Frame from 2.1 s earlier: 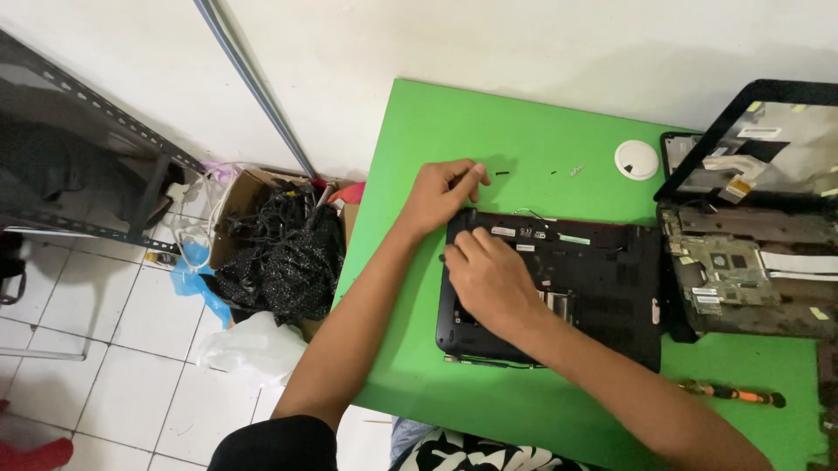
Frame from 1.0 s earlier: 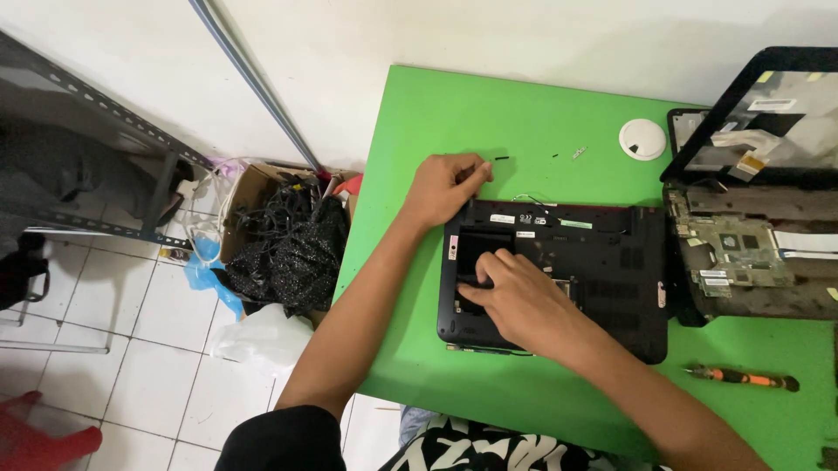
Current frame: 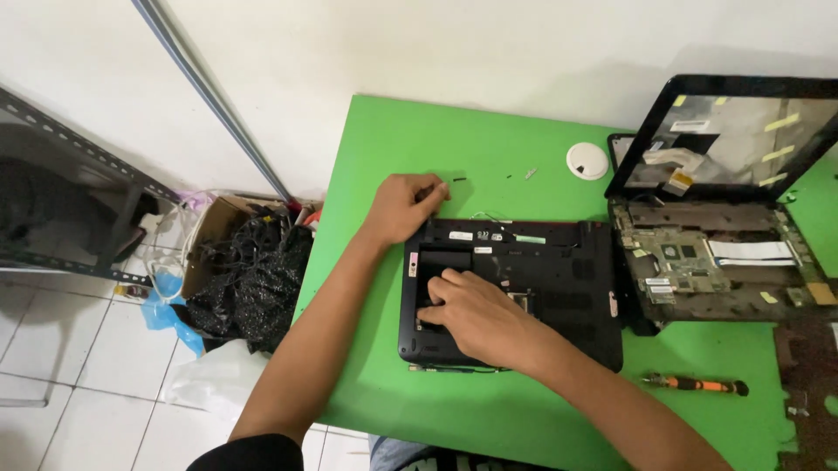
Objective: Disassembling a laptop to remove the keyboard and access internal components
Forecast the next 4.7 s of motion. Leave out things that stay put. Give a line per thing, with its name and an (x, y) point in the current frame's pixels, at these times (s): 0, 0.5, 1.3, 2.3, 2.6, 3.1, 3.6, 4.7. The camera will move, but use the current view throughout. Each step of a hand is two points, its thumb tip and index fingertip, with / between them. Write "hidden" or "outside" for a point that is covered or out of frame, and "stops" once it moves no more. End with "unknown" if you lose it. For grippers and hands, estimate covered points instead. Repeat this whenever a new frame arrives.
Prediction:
small black plastic pry piece: hidden hidden hidden hidden hidden (515, 256) (511, 266) (461, 225)
left hand: (444, 191)/(439, 206) (445, 191)/(442, 208) (446, 192)/(446, 208) (459, 229)/(459, 217) (458, 225)/(458, 217) (463, 218)/(457, 214) (440, 307)/(430, 297) (427, 195)/(441, 198)
right hand: (432, 308)/(421, 322) (430, 303)/(451, 320) (437, 259)/(436, 257) (438, 268)/(452, 274) (430, 262)/(442, 268) (497, 259)/(490, 248) (501, 256)/(494, 247) (455, 228)/(451, 218)

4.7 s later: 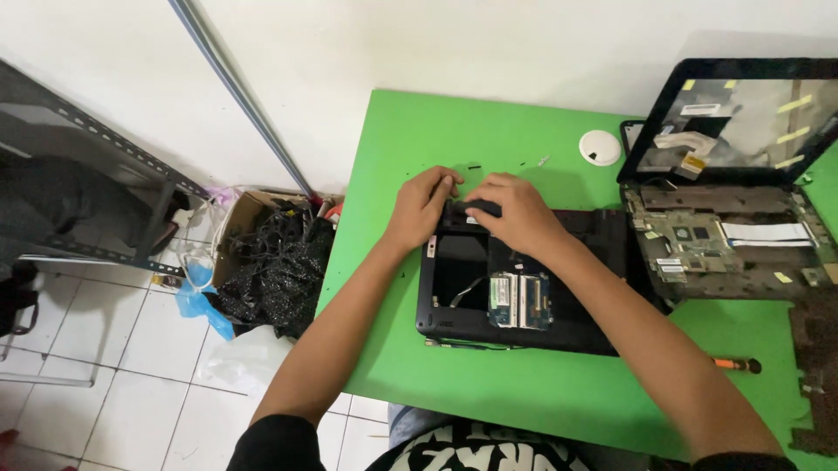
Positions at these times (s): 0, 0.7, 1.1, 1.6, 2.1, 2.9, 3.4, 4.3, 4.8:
small black plastic pry piece: (482, 209) (482, 207) (469, 219) (468, 209) (482, 216) (497, 209) (502, 213) (502, 225) (500, 220)
right hand: (476, 213)/(471, 203) (477, 213)/(478, 207) (460, 221)/(462, 221) (463, 212)/(461, 209) (481, 225)/(480, 223) (493, 213)/(491, 210) (496, 216)/(489, 209) (487, 223)/(479, 225) (483, 221)/(474, 218)

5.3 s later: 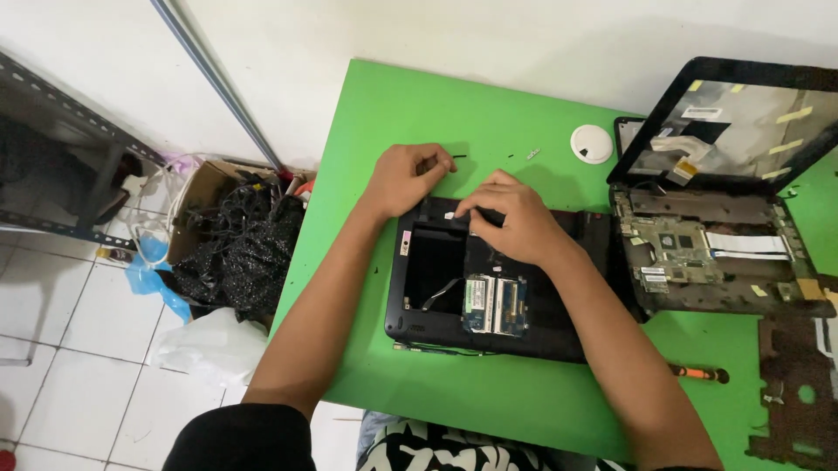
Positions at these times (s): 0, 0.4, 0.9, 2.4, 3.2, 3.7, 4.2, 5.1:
small black plastic pry piece: (486, 216) (492, 210) (507, 211) (508, 207) (512, 211) (518, 203) (503, 202) (493, 207)
left hand: (442, 168)/(444, 174) (450, 178)/(451, 180) (455, 201)/(453, 196) (455, 193)/(449, 198) stops
right hand: (472, 214)/(458, 213) (480, 212)/(473, 212) (493, 224)/(492, 218) (495, 223)/(499, 216) (505, 222)/(506, 214) (512, 212)/(512, 206) (497, 211)/(500, 205) (484, 220)/(489, 210)

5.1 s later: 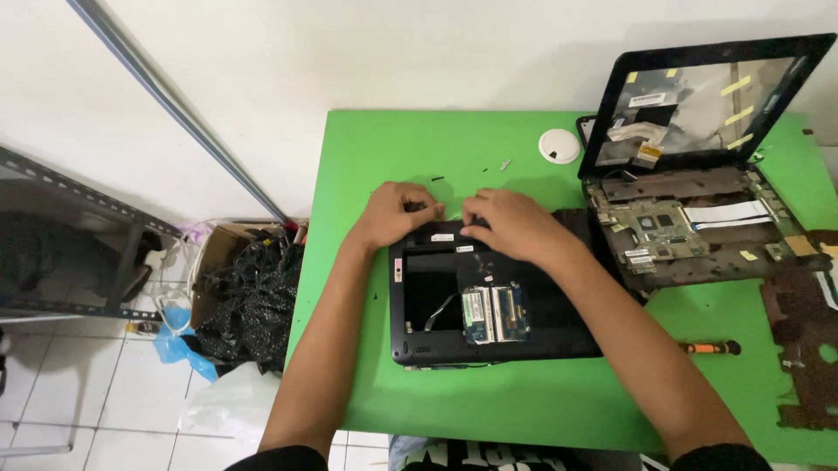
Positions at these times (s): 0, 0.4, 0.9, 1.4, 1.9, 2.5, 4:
small black plastic pry piece: (477, 222) (517, 217) (495, 210) (488, 214) (505, 219) (498, 219) hidden
left hand: (439, 212)/(435, 220) (437, 214)/(434, 223) (438, 210)/(435, 223) (437, 210)/(434, 223) (437, 211)/(433, 224) (442, 210)/(436, 223) (472, 243)/(474, 229)
right hand: (471, 235)/(474, 225) (517, 227)/(523, 227) (494, 219)/(497, 215) (486, 224)/(490, 222) (504, 234)/(508, 230) (496, 230)/(499, 226) (524, 218)/(528, 217)

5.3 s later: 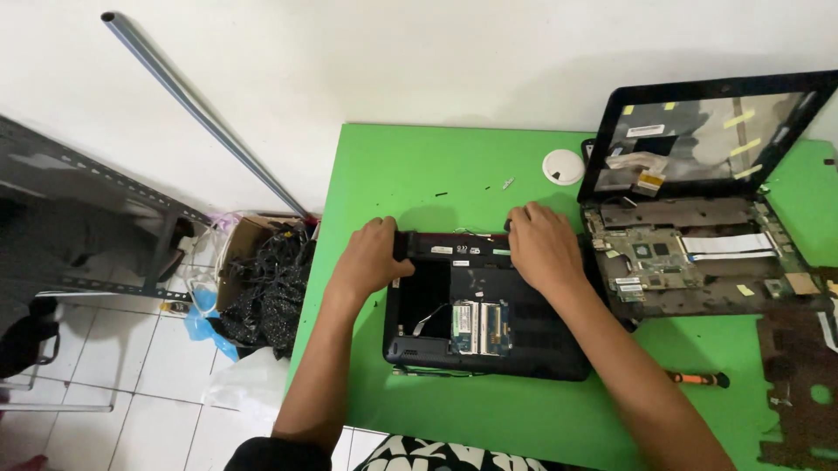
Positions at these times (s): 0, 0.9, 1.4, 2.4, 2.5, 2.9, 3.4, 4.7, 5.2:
black laptop with red lid and open underside bays: (490, 302) (478, 286) (484, 289) (474, 262) (474, 259) (466, 256) (467, 247) stops
small black plastic pry piece: (509, 225) (521, 211) (530, 211) hidden hidden hidden hidden hidden hidden
thin black cable with connector: (436, 373) (436, 373) (436, 373) (436, 373) (436, 373) (436, 373) (425, 341) hidden hidden
left hand: (407, 265)/(389, 243) (391, 223)/(395, 200) (400, 209)/(417, 192) (381, 198)/(398, 187) (376, 196)/(395, 185) (365, 198)/(387, 189) (400, 260)/(398, 242) (392, 320)/(370, 296) (375, 325)/(374, 315)
right hand: (513, 221)/(515, 224) (525, 205)/(524, 200) (538, 206)/(531, 200) (493, 331)/(482, 305) (493, 330)/(480, 306) (499, 303)/(484, 284) (485, 286)/(476, 270) (484, 317)/(475, 299) (482, 309)/(474, 294)

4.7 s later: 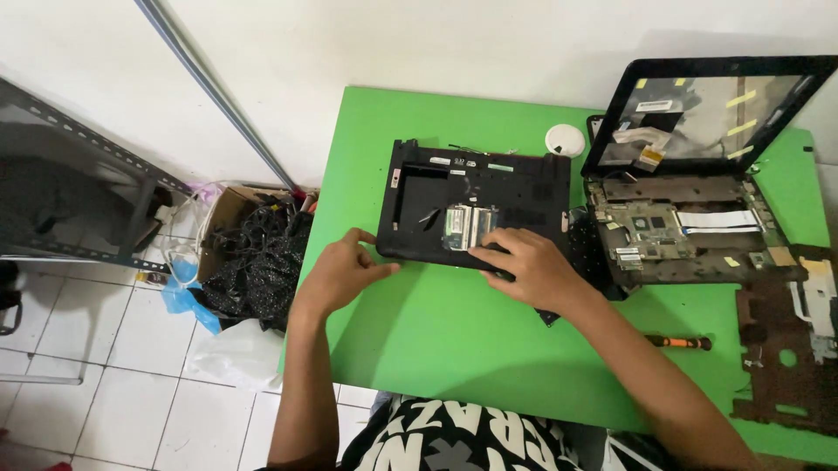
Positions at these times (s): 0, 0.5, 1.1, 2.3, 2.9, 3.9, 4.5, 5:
black laptop with red lid and open underside bays: (474, 208) (475, 206) (477, 226) (473, 246) (470, 245) (475, 250) (474, 250) (467, 248)
small black plastic pry piece: hidden hidden hidden (579, 177) (567, 196) (511, 205) (516, 194) (557, 240)
left hand: (394, 271)/(371, 250) (373, 281)/(372, 272) (397, 293)/(403, 278) (514, 227)/(520, 192) (515, 226)/(510, 185) (510, 237)/(492, 158) (512, 236)/(495, 160) (514, 237)/(507, 190)
right hand: (483, 272)/(475, 254) (483, 263)/(476, 248) (481, 288)/(475, 278) (580, 186)/(571, 171) (571, 195)/(561, 193) (516, 203)/(523, 210) (518, 194)/(517, 196) (561, 245)/(560, 241)

